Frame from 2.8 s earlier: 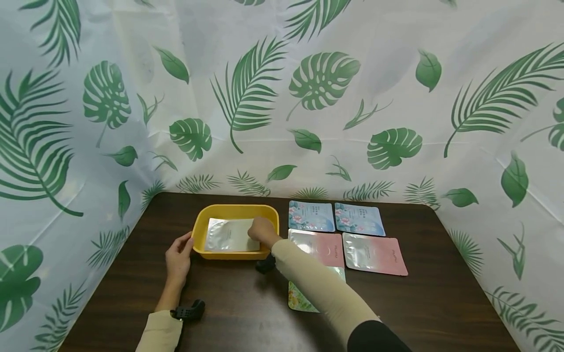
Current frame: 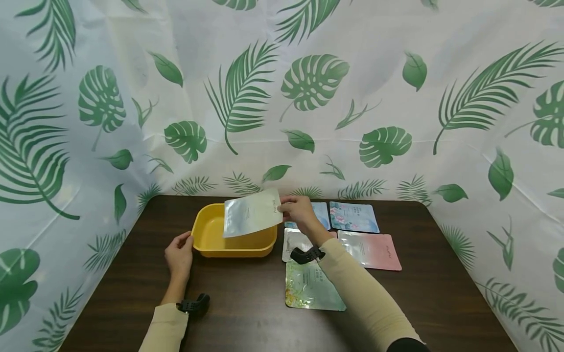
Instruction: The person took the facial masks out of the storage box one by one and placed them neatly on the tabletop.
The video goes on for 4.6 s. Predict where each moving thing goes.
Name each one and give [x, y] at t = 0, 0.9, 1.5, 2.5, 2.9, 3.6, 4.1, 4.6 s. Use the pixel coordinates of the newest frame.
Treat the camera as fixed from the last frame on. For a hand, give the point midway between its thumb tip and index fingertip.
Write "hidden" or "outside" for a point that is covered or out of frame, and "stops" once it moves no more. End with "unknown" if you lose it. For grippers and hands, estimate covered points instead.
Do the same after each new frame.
pale green and silver facial mask packet: [253, 213] [311, 229] [345, 250] [369, 274] [374, 285] [376, 292] stops
right hand: [286, 205] [347, 223] [379, 245] [403, 272] [408, 282] [413, 289] [417, 289] [418, 273]

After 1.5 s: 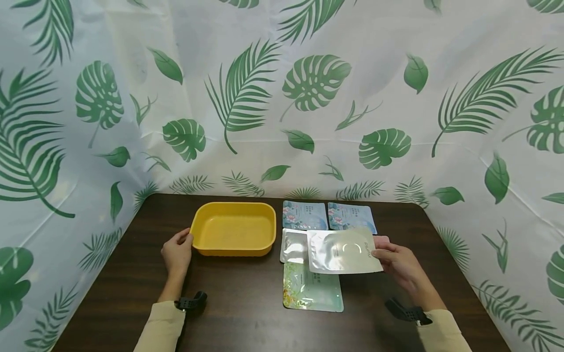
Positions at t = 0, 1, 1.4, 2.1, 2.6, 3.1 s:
pale green and silver facial mask packet: [344, 251] [367, 275] [372, 286] [374, 293] stops
right hand: [377, 247] [401, 273] [406, 283] [410, 291] [414, 291] [415, 274]

